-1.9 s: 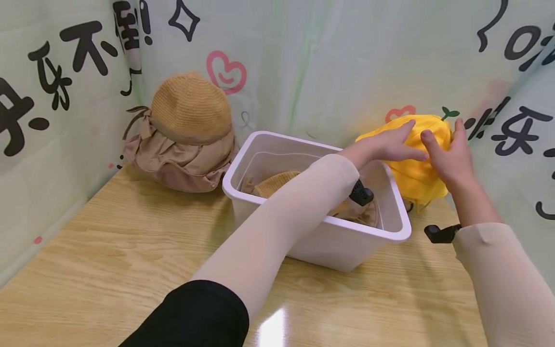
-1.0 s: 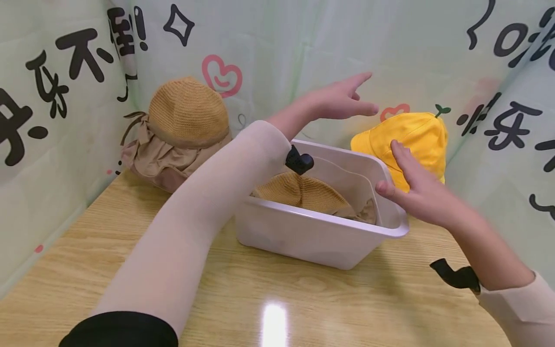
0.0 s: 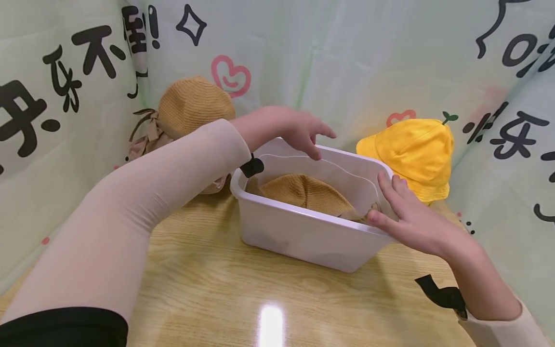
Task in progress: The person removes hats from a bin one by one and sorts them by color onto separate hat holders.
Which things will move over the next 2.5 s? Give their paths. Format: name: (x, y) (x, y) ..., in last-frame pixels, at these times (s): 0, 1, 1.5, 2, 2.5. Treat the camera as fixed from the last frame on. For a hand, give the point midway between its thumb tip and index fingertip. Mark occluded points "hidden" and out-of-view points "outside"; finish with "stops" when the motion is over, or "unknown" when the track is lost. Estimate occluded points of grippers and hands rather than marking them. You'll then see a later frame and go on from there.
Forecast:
left hand: (334, 148) (309, 170) (296, 180) (292, 183) (296, 182)
right hand: (379, 192) (370, 200) unknown

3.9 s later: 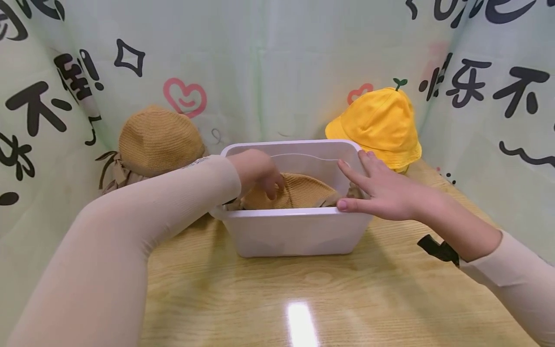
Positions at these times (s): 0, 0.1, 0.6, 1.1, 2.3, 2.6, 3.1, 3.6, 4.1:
tan woven hat with ruffled brim: hidden (292, 195) (288, 195) (287, 195) (287, 189) (286, 183) (285, 169) (279, 151) (274, 138)

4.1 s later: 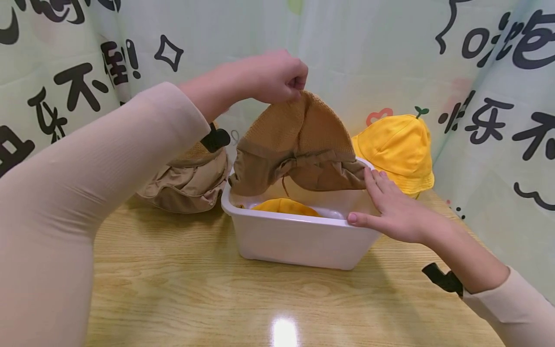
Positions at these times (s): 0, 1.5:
tan woven hat with ruffled brim: (298, 147) (237, 94)
left hand: (300, 95) (246, 29)

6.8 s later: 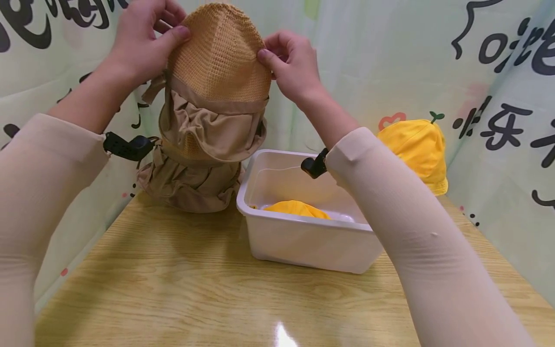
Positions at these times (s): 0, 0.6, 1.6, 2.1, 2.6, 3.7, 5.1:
tan woven hat with ruffled brim: (216, 87) (210, 95) (202, 113) (200, 123) (200, 129) (201, 134) (200, 139)
left hand: (198, 30) (191, 40) (184, 63) (179, 76) (179, 84) (217, 100) (215, 102)
right hand: (265, 55) (259, 66) (248, 83) (241, 95) (239, 103) (233, 102) (227, 104)

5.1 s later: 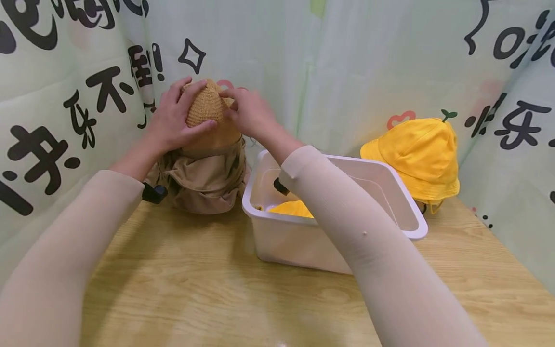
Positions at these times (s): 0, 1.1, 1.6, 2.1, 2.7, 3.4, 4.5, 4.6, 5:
left hand: (220, 105) (214, 111) (203, 121) (182, 118) (177, 126) (173, 129) (213, 112) (214, 114) (219, 105)
right hand: (232, 106) (235, 122) (231, 125) (242, 125) (247, 135) (246, 131) (247, 145) (247, 146) (245, 137)

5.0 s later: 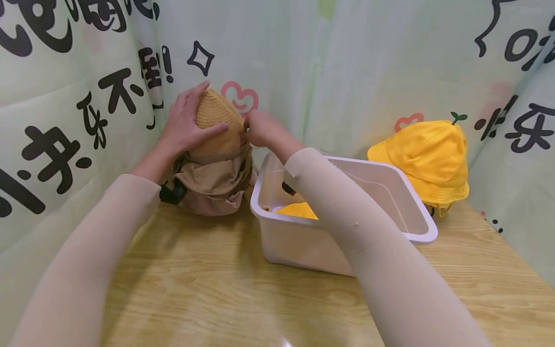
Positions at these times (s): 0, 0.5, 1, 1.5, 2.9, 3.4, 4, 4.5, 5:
yellow bucket hat: (300, 211) (300, 211) (300, 211) (300, 211) (317, 213) (316, 213) (314, 215) (318, 212) (323, 205)
left hand: (227, 107) (238, 114) (248, 115) (288, 170) (296, 195) unknown
right hand: (252, 138) (254, 144) (270, 131) (294, 148) (297, 215) (299, 213) (312, 215) (311, 211) (324, 196)

